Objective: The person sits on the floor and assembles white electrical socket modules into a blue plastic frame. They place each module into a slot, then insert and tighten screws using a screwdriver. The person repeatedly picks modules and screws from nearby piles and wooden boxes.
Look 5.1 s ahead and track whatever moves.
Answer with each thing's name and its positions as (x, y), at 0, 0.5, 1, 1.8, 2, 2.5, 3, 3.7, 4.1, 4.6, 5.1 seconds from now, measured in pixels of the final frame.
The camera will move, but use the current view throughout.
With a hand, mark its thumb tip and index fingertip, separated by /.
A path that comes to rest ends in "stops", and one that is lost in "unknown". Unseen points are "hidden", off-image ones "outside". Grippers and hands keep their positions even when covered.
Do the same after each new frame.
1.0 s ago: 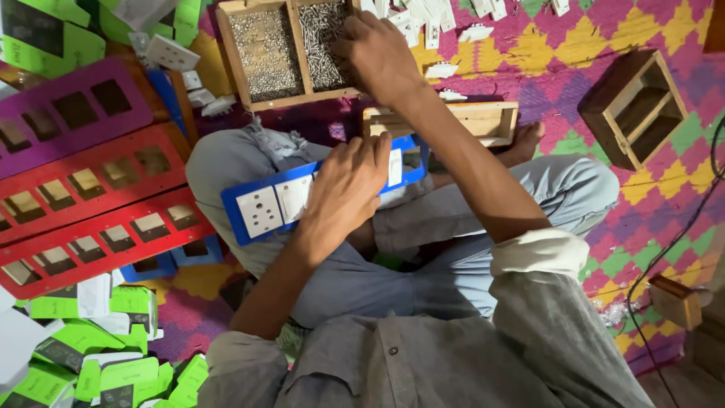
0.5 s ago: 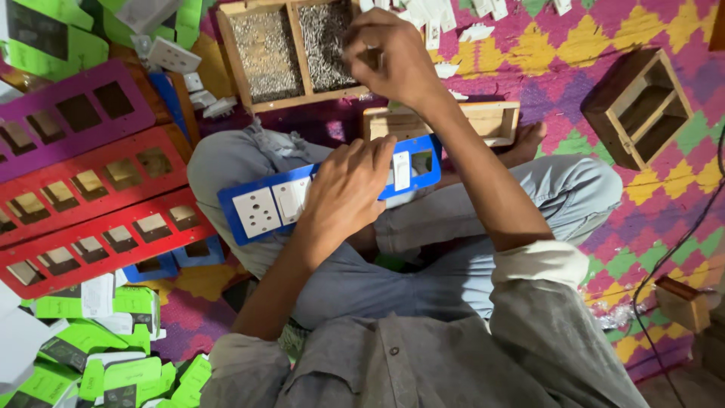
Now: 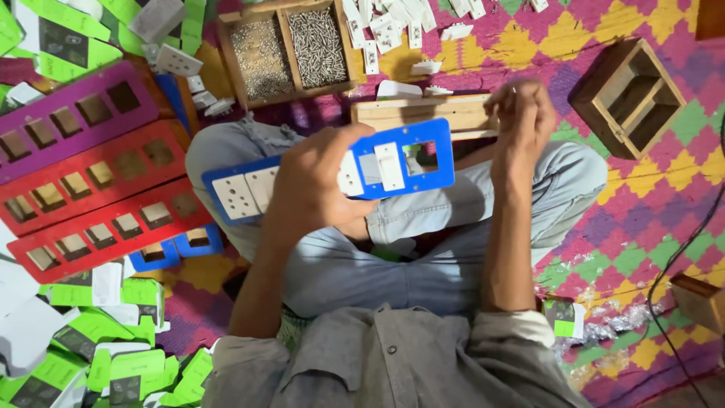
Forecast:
blue plastic frame with white socket modules: (328, 172) (330, 177) (318, 178) (321, 179) (320, 178) (320, 179) (319, 180) (319, 180) (318, 180) (315, 184) (319, 179)
small metal screw: hidden hidden hidden (461, 160) (438, 171) (371, 159) (373, 158) hidden hidden hidden hidden
left hand: (378, 194)/(368, 132) (379, 197)/(372, 131) (376, 181)/(375, 130) (370, 194)/(374, 128) (368, 191)/(374, 125) (368, 192)/(373, 127) (364, 184)/(373, 127) (365, 186)/(371, 126) stops
right hand: (526, 86)/(509, 97) (502, 138)/(492, 151) (446, 151)/(449, 173) (464, 171)/(463, 159) (446, 175)/(443, 167) (378, 164)/(378, 156) (378, 162)/(377, 152) (379, 166)/(377, 151) (380, 169)/(379, 153) (378, 163)/(384, 145) (388, 166)/(387, 152)

